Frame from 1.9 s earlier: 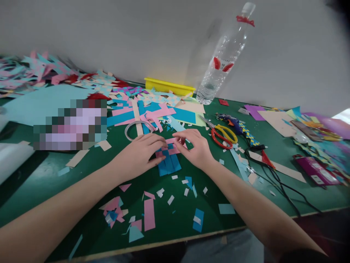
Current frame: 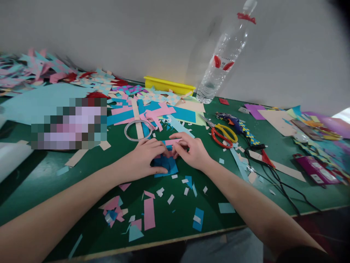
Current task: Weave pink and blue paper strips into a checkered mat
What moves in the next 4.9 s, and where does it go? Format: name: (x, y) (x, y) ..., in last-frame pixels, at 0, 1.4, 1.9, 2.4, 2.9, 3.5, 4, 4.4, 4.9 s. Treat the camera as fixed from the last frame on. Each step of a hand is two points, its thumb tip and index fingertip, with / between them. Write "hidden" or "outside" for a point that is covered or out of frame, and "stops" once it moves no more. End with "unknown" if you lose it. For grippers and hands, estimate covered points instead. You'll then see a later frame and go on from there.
left hand: (170, 172)/(168, 160) (168, 158)/(170, 157) (167, 160)/(170, 155) (166, 152)/(169, 149) (166, 149)/(163, 152) (163, 150)/(158, 155) (163, 151)/(161, 153) stops
right hand: (175, 145)/(169, 140) (174, 146)/(168, 140) (174, 146)/(169, 140) (172, 148)/(166, 142) (174, 137)/(170, 137) (172, 146)/(177, 143) (172, 144)/(175, 142) (173, 143)/(171, 141) (172, 143)/(170, 141)

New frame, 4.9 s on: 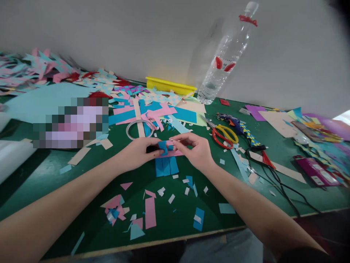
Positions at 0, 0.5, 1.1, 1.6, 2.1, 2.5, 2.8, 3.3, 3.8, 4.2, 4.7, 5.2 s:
left hand: (165, 151)/(163, 154) (163, 148)/(159, 154) (164, 148)/(160, 154) (164, 148)/(161, 153) (164, 147)/(158, 153) (163, 147)/(158, 153) (163, 146)/(160, 152) (163, 146)/(160, 152) (164, 146)/(160, 152) (164, 147)/(157, 153) (168, 165)/(171, 142) (169, 167)/(170, 145)
right hand: (174, 143)/(171, 141) (167, 157)/(165, 158) (167, 156)/(167, 159) (167, 157)/(166, 160) (169, 161)/(166, 163) (167, 157)/(166, 157) stops

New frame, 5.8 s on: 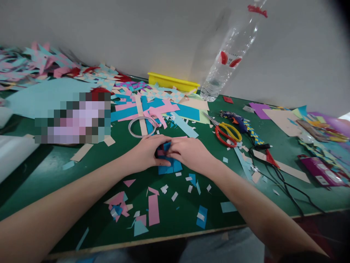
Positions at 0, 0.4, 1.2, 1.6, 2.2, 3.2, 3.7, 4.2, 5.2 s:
left hand: (173, 164)/(173, 144) (173, 164)/(171, 149) (172, 164)/(174, 144) (173, 164)/(169, 150) (171, 164)/(175, 143) (173, 164)/(161, 153) (172, 165)/(162, 153) (172, 165)/(162, 153) (171, 164)/(174, 144)
right hand: (169, 154)/(169, 158) (170, 151)/(169, 156) (171, 156)/(172, 156) (172, 154)/(172, 154) (176, 154)/(174, 158) (170, 155)/(171, 154) (170, 155)/(171, 154) (171, 153)/(172, 153) (177, 147)/(179, 147)

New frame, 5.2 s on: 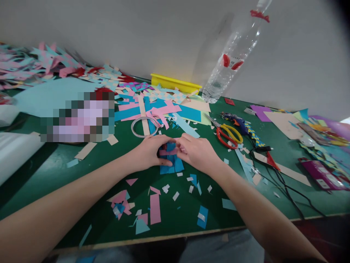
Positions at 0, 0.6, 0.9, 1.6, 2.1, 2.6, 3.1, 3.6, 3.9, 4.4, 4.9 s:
left hand: (173, 164)/(175, 144) (170, 166)/(176, 146) (169, 157)/(173, 148) (170, 158)/(172, 148) (170, 157)/(172, 155) (168, 155)/(170, 150) (168, 156)/(170, 140) (168, 156)/(168, 147) (167, 155)/(168, 149) (168, 155)/(168, 149) (168, 152)/(169, 148)
right hand: (178, 147)/(180, 148) (205, 128)/(202, 129) (202, 127)/(202, 134) (177, 149)/(176, 149) (176, 151)/(177, 151) (177, 153)/(175, 153) (177, 155)/(176, 156) (177, 157)/(172, 156) (178, 158)/(172, 158) (177, 156)/(171, 158) (177, 162)/(178, 168)

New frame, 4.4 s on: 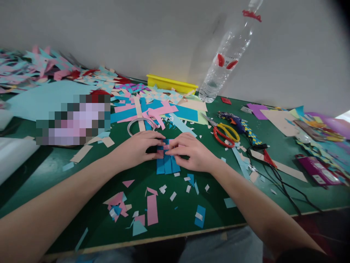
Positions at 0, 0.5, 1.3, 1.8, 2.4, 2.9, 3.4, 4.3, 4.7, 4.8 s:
pink and blue woven paper mat: (168, 156) (168, 155) (168, 146) (171, 135) (168, 138) (168, 138) (167, 137) (169, 138) (168, 142) (168, 142)
left hand: (164, 156)/(165, 150) (164, 153)/(165, 148) (164, 141)/(163, 128) (163, 136)/(161, 122) (162, 136)/(163, 137) (160, 135)/(160, 137) (161, 136)/(160, 138) (162, 138)/(159, 142) stops
right hand: (174, 156)/(167, 158) (173, 162)/(174, 168) (183, 132)/(187, 118) (176, 138)/(176, 138) (175, 142)/(171, 143) (170, 149)/(170, 142) (174, 143)/(172, 144) stops

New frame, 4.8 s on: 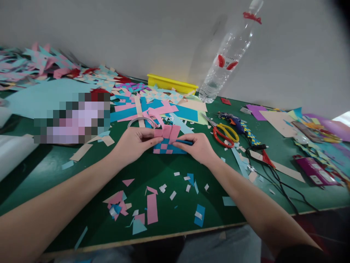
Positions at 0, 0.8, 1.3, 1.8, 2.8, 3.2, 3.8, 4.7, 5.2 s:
pink and blue woven paper mat: (168, 141) (169, 140) (168, 139) (167, 139) (168, 137) (171, 137) (170, 139) (167, 130) (168, 134)
left hand: (164, 139)/(161, 141) (164, 140)/(165, 137) (163, 138)/(164, 136) (164, 138)/(163, 138) (166, 136)/(165, 130) (165, 137)/(165, 132) (167, 138)/(164, 140) (164, 132)/(163, 133) (169, 138)/(166, 139)
right hand: (173, 145)/(172, 144) (175, 143)/(171, 143) (173, 145)/(172, 140) (173, 145)/(171, 140) (173, 140)/(172, 137) (174, 138)/(174, 135) (172, 142)/(175, 149) (176, 138)/(174, 136) (169, 144)/(170, 146)

